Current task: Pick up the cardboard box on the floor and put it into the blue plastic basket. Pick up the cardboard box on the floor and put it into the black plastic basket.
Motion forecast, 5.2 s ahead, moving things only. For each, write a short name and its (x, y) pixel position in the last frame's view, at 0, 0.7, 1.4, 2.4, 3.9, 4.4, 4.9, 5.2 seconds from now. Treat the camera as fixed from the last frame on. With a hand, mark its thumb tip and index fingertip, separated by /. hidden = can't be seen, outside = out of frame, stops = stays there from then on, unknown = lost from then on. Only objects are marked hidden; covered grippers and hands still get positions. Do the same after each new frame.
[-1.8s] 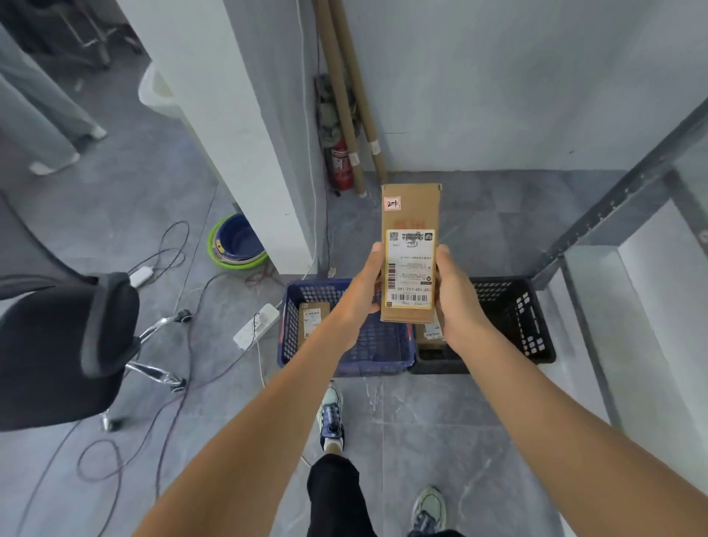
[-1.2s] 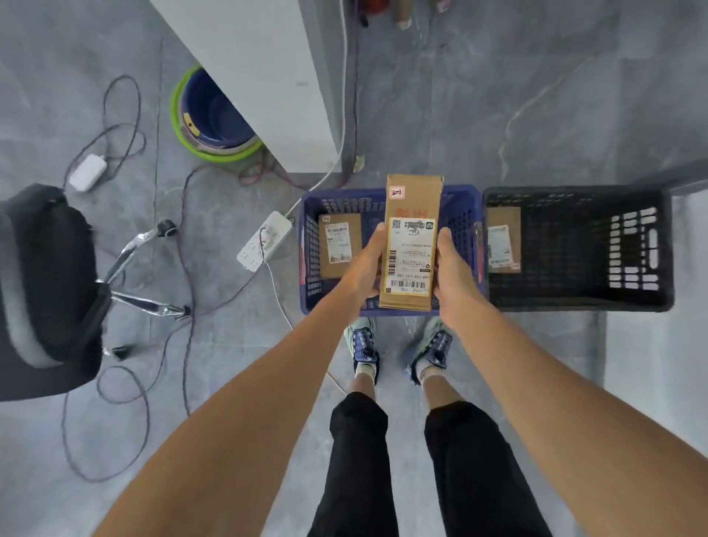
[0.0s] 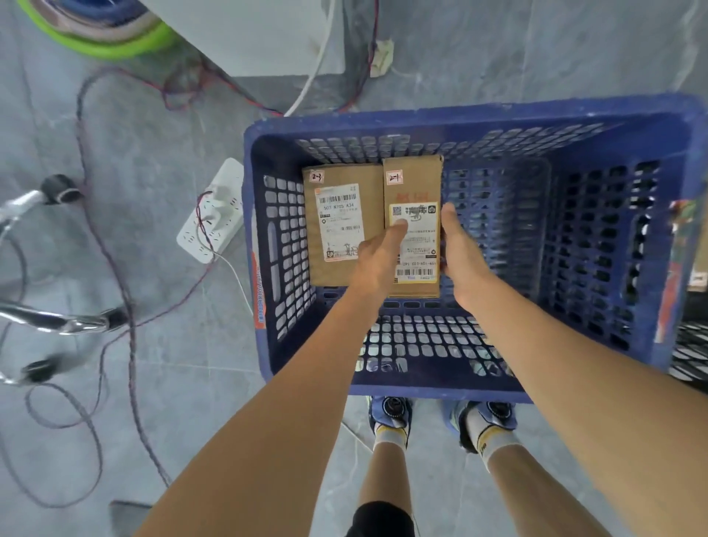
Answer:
long narrow cardboard box with yellow-edged label: (413, 226) (413, 246) (413, 246) hidden hidden hidden hidden hidden
left hand: (411, 218)/(403, 231) (415, 193)/(401, 212) unknown
right hand: (445, 209)/(415, 227) (474, 198)/(446, 209) unknown

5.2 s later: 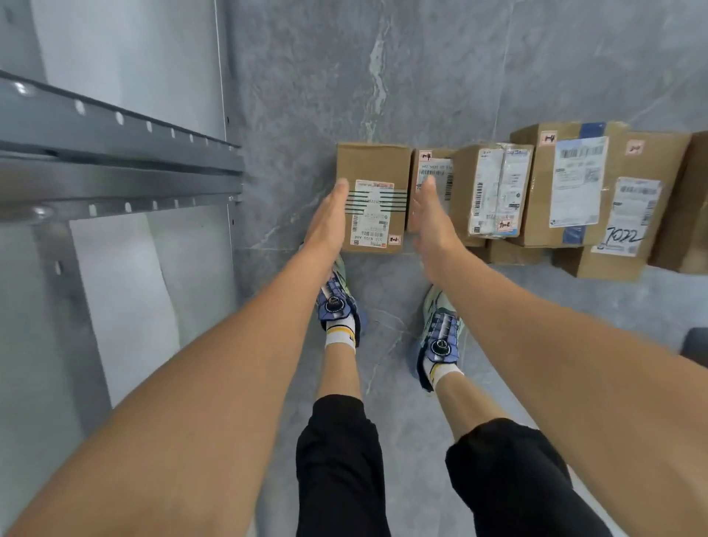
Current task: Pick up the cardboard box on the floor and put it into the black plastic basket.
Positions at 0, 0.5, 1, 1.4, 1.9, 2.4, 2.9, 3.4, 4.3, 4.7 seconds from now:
cardboard box with green-striped tape: (373, 198) (372, 198) (363, 198) (352, 156) hidden hidden hidden hidden hidden hidden
left hand: (346, 185)/(364, 192) (337, 177)/(356, 187) (326, 175)/(349, 186) (294, 140)/(334, 145) unknown
right hand: (426, 173)/(410, 193) (416, 177)/(406, 190) (400, 174)/(386, 191) (416, 123)/(374, 144) unknown

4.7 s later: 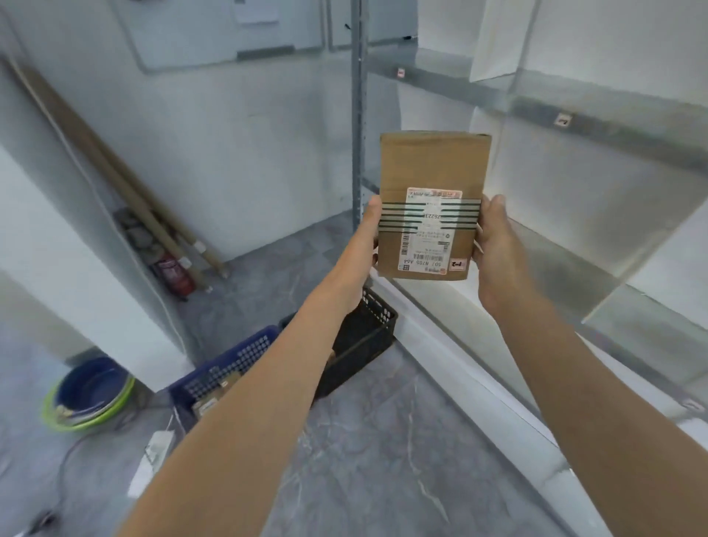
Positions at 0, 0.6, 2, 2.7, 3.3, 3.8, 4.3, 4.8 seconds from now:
cardboard box with green-striped tape: (429, 206) (347, 230) (337, 317) (333, 326) stops
left hand: (382, 195)/(412, 202) (318, 233)/(331, 239) (329, 314)/(329, 327) (332, 317)/(329, 333) (329, 318)/(323, 327) (299, 246)/(297, 257) (306, 157)/(310, 165) (384, 109)/(392, 115)
right hand: (497, 201)/(455, 206) (376, 217)/(359, 228) (346, 308)/(343, 314) (335, 313)/(341, 327) (334, 307)/(339, 321) (321, 238)/(324, 245) (336, 146)/(339, 154) (420, 101)/(429, 108)

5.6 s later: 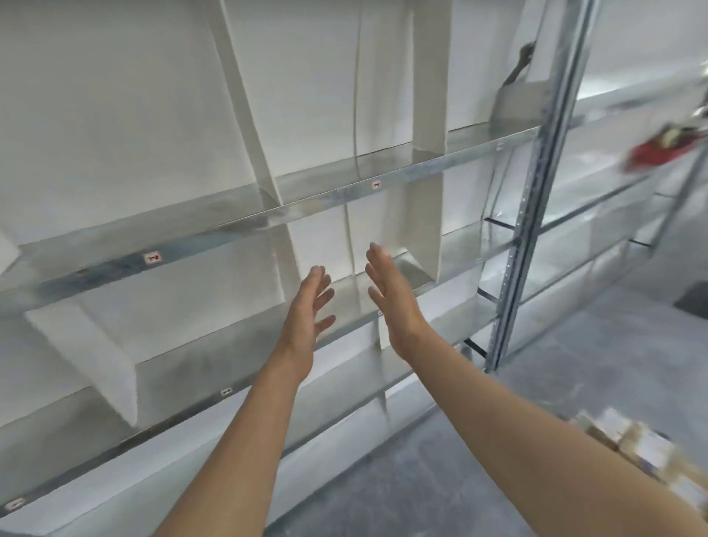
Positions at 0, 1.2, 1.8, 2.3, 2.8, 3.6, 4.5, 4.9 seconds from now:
small cardboard box covered with taped white label: (611, 425) (611, 425) (611, 425) (611, 425) (615, 427) (610, 418) (613, 255) (545, 207)
left hand: (318, 266)/(328, 265) (578, 306)/(579, 319) (639, 333)/(630, 348) (619, 370)/(611, 382) (616, 396)/(616, 406) (611, 388)/(615, 403) (611, 241)/(628, 243) (549, 192)/(570, 187)
right hand: (376, 249)/(370, 243) (626, 324)/(623, 336) (698, 353)/(690, 370) (659, 389)/(653, 402) (639, 411)/(623, 412) (633, 396)/(616, 400) (647, 239)/(622, 241) (576, 186)/(548, 194)

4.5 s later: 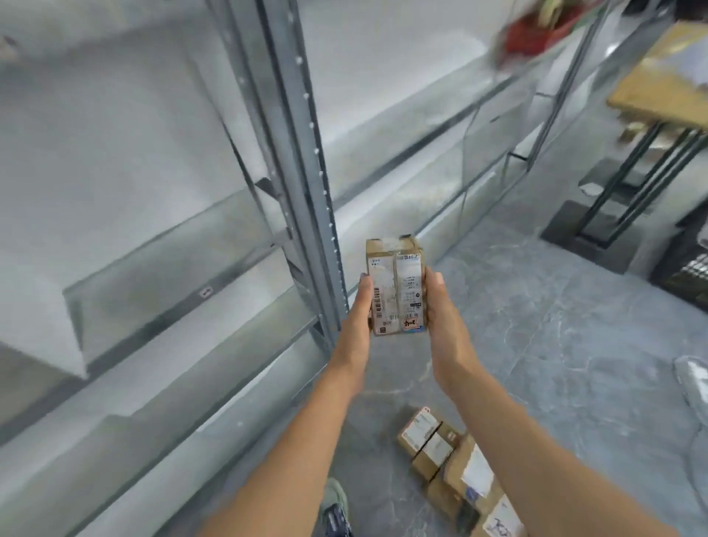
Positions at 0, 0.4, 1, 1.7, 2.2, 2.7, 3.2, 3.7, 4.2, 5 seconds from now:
small cardboard box covered with taped white label: (396, 286) (10, 308) hidden hidden hidden hidden outside outside outside outside
left hand: (372, 279)/(405, 279) outside/(8, 272) unknown
right hand: (434, 272)/(399, 268) (85, 246)/(39, 262) unknown

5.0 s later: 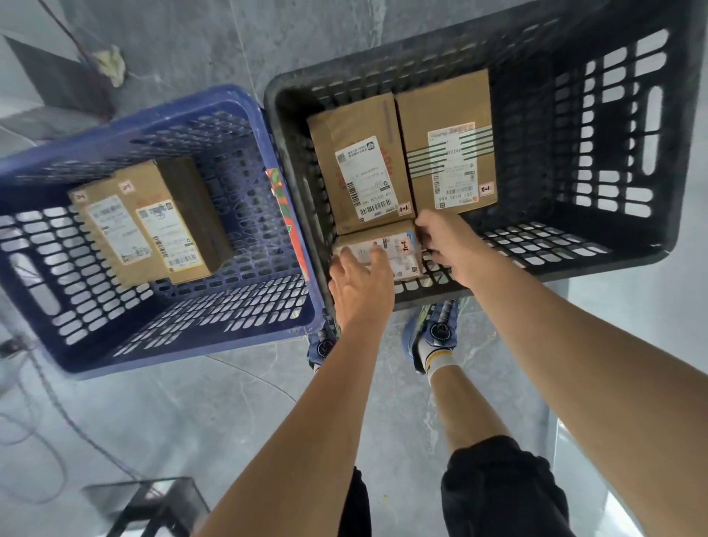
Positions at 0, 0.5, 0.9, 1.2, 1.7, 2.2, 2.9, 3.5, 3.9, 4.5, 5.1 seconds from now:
small cardboard box covered with taped white label: (382, 252) (376, 244) (398, 264) (398, 264) hidden hidden hidden hidden hidden hidden hidden
left hand: (373, 247)/(351, 247) (380, 236)/(379, 245) (393, 206)/(385, 216) unknown
right hand: (418, 220)/(406, 233) (404, 233)/(392, 235) (457, 190)/(450, 185) unknown

